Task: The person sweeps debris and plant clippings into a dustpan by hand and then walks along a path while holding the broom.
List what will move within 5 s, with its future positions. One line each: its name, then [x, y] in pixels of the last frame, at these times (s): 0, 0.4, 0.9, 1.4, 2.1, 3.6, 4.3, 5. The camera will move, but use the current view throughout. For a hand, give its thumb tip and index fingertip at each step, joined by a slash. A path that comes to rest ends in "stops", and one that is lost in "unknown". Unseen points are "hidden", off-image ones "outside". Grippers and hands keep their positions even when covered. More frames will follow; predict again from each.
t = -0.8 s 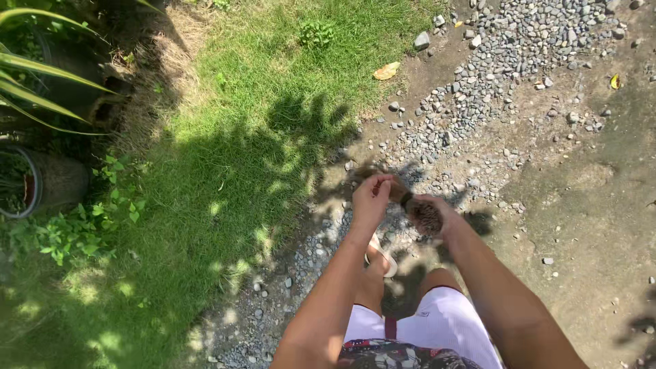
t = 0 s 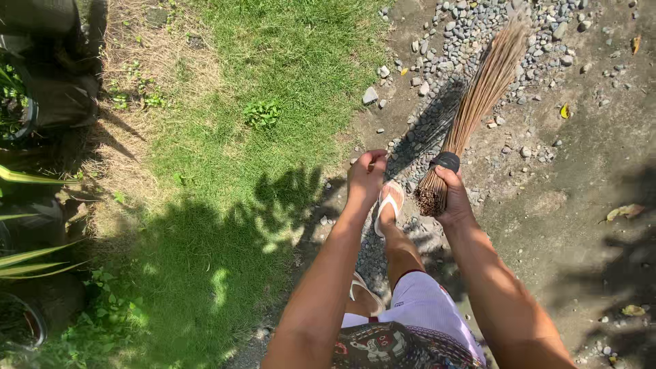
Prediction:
stick broom with black band: [472, 111] [474, 76] [170, 161] [169, 96] [223, 88] outside outside outside
left hand: [383, 158]/[385, 154] [380, 130]/[381, 123] [211, 125]/[217, 116] [150, 128]/[152, 117] [212, 112]/[217, 99] outside outside outside
right hand: [440, 168]/[435, 164] [454, 118]/[455, 114] [219, 190]/[215, 194] [168, 184]/[172, 187] [226, 185]/[231, 174] outside outside outside

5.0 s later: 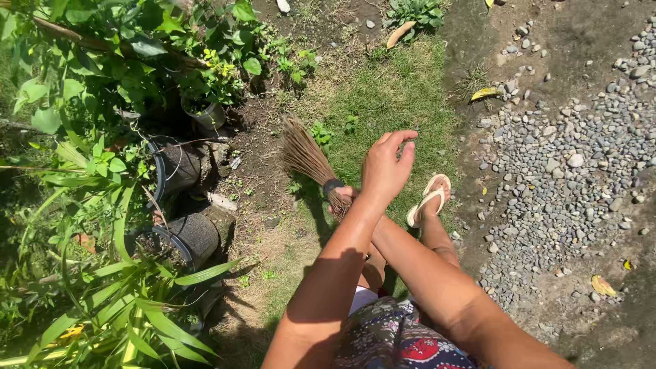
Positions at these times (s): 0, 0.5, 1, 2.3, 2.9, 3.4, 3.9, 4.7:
stick broom with black band: [318, 169] [440, 71] [523, 125] outside outside outside outside outside
long yellow-green leaf: [485, 93] [485, 93] [485, 93] [485, 93] [485, 93] [485, 93] outside outside
orange-brown leaf: [401, 34] [433, 10] [595, 39] outside stops
left hand: [412, 145]/[414, 134] [485, 114]/[487, 103] [496, 96]/[496, 90] outside outside outside outside outside
right hand: [337, 193]/[331, 197] [468, 95]/[457, 99] [557, 150]/[538, 154] outside outside outside outside outside

